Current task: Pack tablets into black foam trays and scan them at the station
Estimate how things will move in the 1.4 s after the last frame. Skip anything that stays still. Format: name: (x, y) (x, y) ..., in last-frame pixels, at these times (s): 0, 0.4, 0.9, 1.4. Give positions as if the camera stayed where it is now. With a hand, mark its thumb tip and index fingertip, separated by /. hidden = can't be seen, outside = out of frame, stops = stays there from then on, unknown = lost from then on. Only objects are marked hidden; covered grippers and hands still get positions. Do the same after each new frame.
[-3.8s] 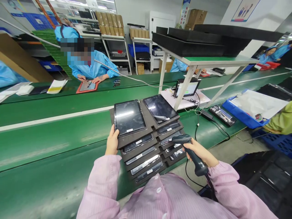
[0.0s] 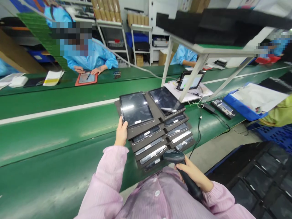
black handheld barcode scanner: (183, 170) (208, 132) (193, 120) hidden
stack of thin black foam trays with tablets: (155, 126) (153, 126) (157, 124) (163, 122)
left hand: (126, 121)/(121, 115) (124, 120)/(117, 116) (125, 120)/(123, 117) (129, 131)/(126, 126)
right hand: (177, 162)/(176, 154) (201, 125)/(201, 124) (184, 110)/(185, 106) (180, 108)/(176, 107)

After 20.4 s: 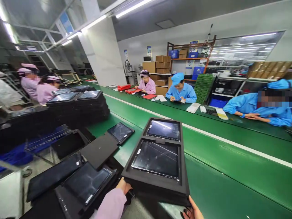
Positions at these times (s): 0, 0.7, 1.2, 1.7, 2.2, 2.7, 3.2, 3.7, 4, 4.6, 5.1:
stack of deep black foam trays with tablets: (159, 155) (208, 185) (219, 194) (237, 208) stops
clear protective film with label: (163, 130) (185, 160) (191, 171) (200, 188) (201, 188) (180, 156) (208, 197) (216, 212) (208, 191) (208, 182) (208, 182)
clear protective film with label: (156, 159) (235, 196) (252, 207) outside outside outside outside outside outside outside outside
black tablet: (156, 159) (235, 195) (252, 207) outside stops
right hand: (187, 199)/(186, 200) (274, 190)/(273, 193) unknown

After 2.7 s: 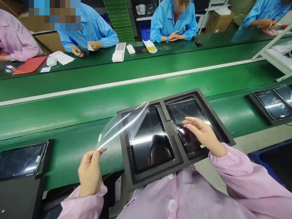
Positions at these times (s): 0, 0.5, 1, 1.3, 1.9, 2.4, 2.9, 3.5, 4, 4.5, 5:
clear protective film with label: (121, 128) (152, 144) (155, 158) (150, 141) (148, 133) stops
clear protective film with label: (191, 122) (191, 122) (191, 122) (191, 122) (191, 122) (193, 122) (180, 119) (197, 124) (208, 130) (189, 127) (207, 121)
black tablet: (191, 123) (191, 123) (191, 123) (191, 123) (191, 123) (191, 123) (191, 123) (191, 123) (191, 123) (188, 127) (210, 127)
left hand: (97, 149)/(97, 154) (136, 177)/(138, 179) (141, 171)/(144, 173) (154, 149)/(153, 141) (185, 151)/(182, 139) (190, 153)/(189, 150) (164, 128)/(162, 133) (190, 156)/(190, 146) (182, 149)/(188, 150) (187, 145)/(187, 144) (149, 149)/(151, 147)
right hand: (186, 125)/(183, 120) (154, 117)/(156, 111) (177, 150)/(171, 151) (192, 130)/(186, 123) (219, 121)/(213, 115) (225, 120)/(215, 113) (227, 115)/(220, 109) (195, 109)/(195, 97) (224, 131)/(221, 141) (194, 112)/(201, 105) (216, 107)/(216, 102)

